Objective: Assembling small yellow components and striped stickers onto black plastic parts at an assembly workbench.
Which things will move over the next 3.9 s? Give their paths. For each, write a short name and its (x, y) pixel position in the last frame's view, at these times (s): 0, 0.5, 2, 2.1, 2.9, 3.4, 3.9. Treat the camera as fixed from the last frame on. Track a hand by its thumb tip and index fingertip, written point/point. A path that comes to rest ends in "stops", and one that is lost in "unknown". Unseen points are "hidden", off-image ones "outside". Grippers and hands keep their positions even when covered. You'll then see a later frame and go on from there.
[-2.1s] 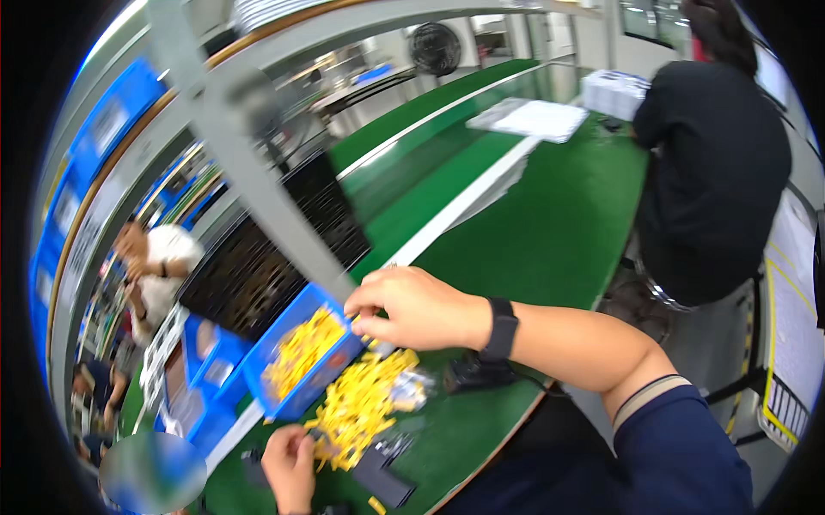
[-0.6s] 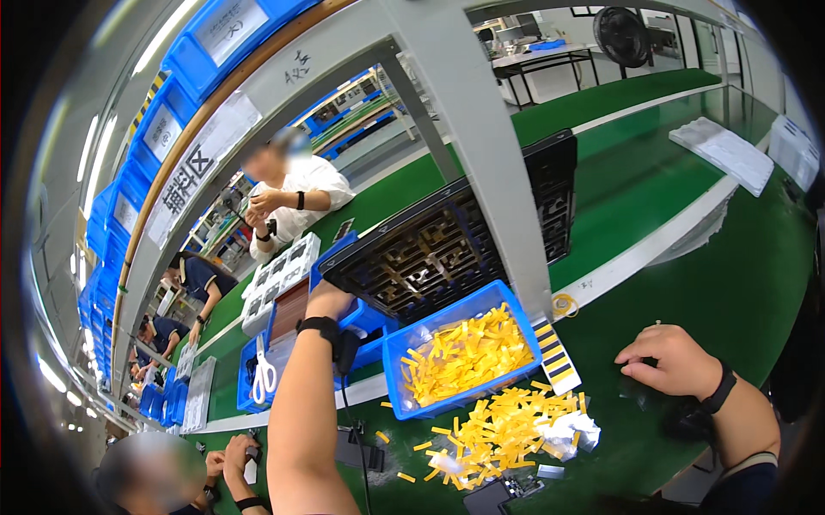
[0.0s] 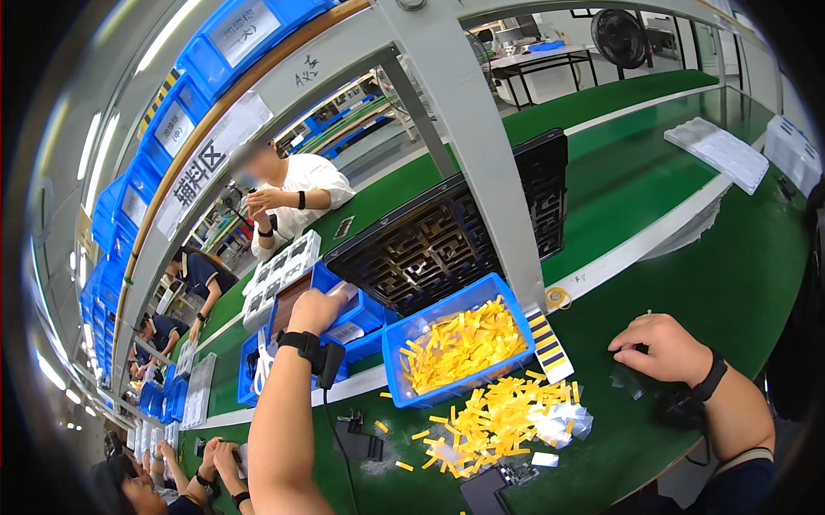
white oval earbud case: (340, 295) (308, 349) outside outside outside outside outside
left hand: (343, 296)/(321, 304) (307, 366)/(310, 350) outside outside outside outside outside
right hand: (621, 358)/(618, 350) (617, 359)/(611, 346) outside outside outside outside outside

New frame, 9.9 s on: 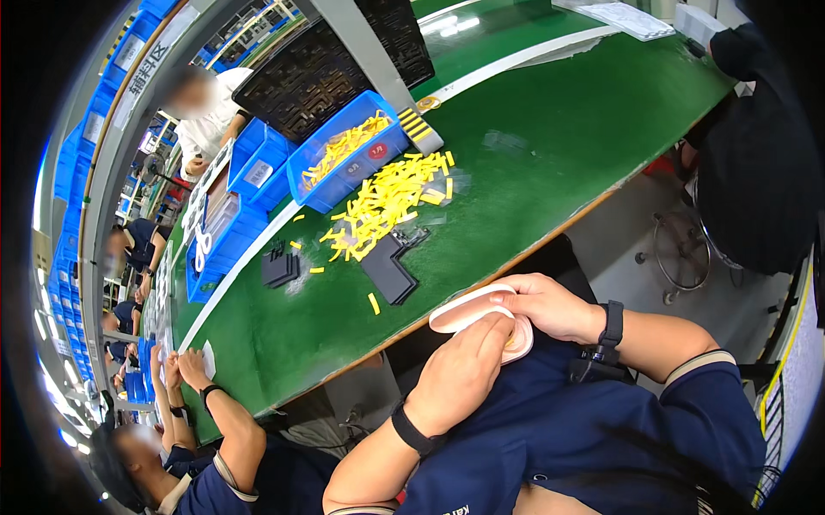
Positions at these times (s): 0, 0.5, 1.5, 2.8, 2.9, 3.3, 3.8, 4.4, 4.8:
white oval earbud case: (487, 322) (486, 322) (453, 288) (233, 164) (236, 162) (248, 161) hidden hidden hidden
left hand: (497, 347)/(506, 324) (510, 366)/(525, 335) (438, 323)/(400, 265) (225, 168)/(216, 167) (231, 163)/(219, 161) (230, 156)/(223, 150) (215, 310)/(215, 297) (183, 356)/(186, 353) (189, 349)/(192, 346)
right hand: (492, 296)/(472, 299) (495, 296)/(478, 303) (470, 249)/(444, 246) (384, 187)/(366, 163) (389, 209)/(369, 182) (388, 230)/(367, 207) (385, 243)/(367, 225) (390, 246)/(380, 235) (395, 248)/(382, 236)

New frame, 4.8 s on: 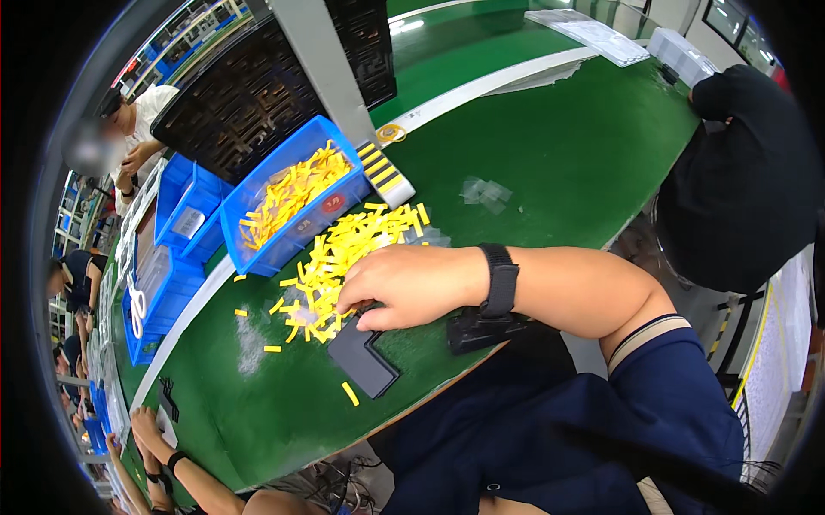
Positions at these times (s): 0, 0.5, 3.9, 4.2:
left hand: (143, 413)/(146, 408) (141, 420)/(140, 414) (278, 172)/(265, 150) (267, 101)/(268, 121)
right hand: (367, 331)/(348, 314) (366, 333)/(348, 316) (639, 58)/(641, 58) (661, 75)/(671, 73)

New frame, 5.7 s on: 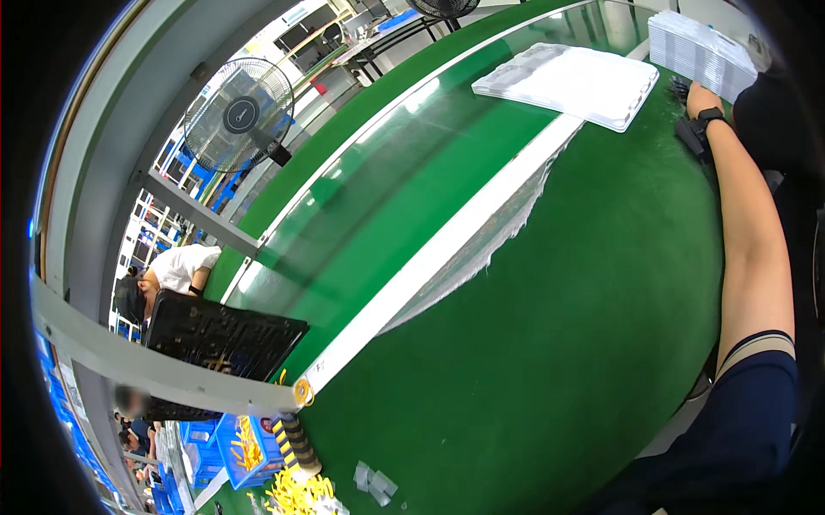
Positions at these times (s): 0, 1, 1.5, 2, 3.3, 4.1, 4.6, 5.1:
stack of black plastic parts: (682, 90) outside outside outside outside stops
yellow and black striped sticker sheet: (295, 447) (295, 447) (295, 447) (295, 447) (320, 414) (270, 497) (274, 494) (265, 498)
left hand: outside outside outside outside/(324, 512) (250, 501)/(258, 493) outside/(248, 502) (278, 507)/(275, 498) outside
right hand: (696, 96)/(698, 90) outside outside outside/(355, 512) (300, 419)/(317, 413) outside/(262, 504) (262, 503)/(256, 499) (252, 506)/(247, 501)

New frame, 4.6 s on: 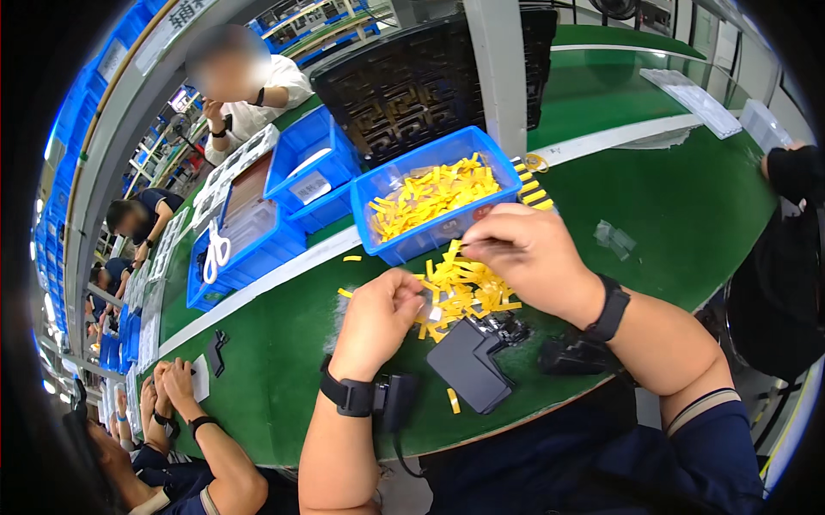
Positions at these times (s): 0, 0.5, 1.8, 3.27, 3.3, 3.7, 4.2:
yellow and black striped sticker sheet: (487, 245) (494, 237) (506, 273) (494, 315) (494, 315) (480, 304) (501, 306)
single black plastic part: hidden hidden (472, 320) (454, 316) (452, 316) (450, 304) (451, 295)
left hand: (421, 300)/(419, 287) (491, 385)/(465, 294) (453, 300)/(445, 276) (457, 310)/(445, 280) (453, 308)/(441, 277) (448, 303)/(439, 275) (452, 304)/(436, 269)
right hand: (469, 254)/(468, 242) (473, 244)/(471, 232) (475, 278)/(473, 266) (477, 287)/(483, 271) (478, 286)/(484, 271) (490, 280)/(486, 266) (484, 293)/(482, 283)

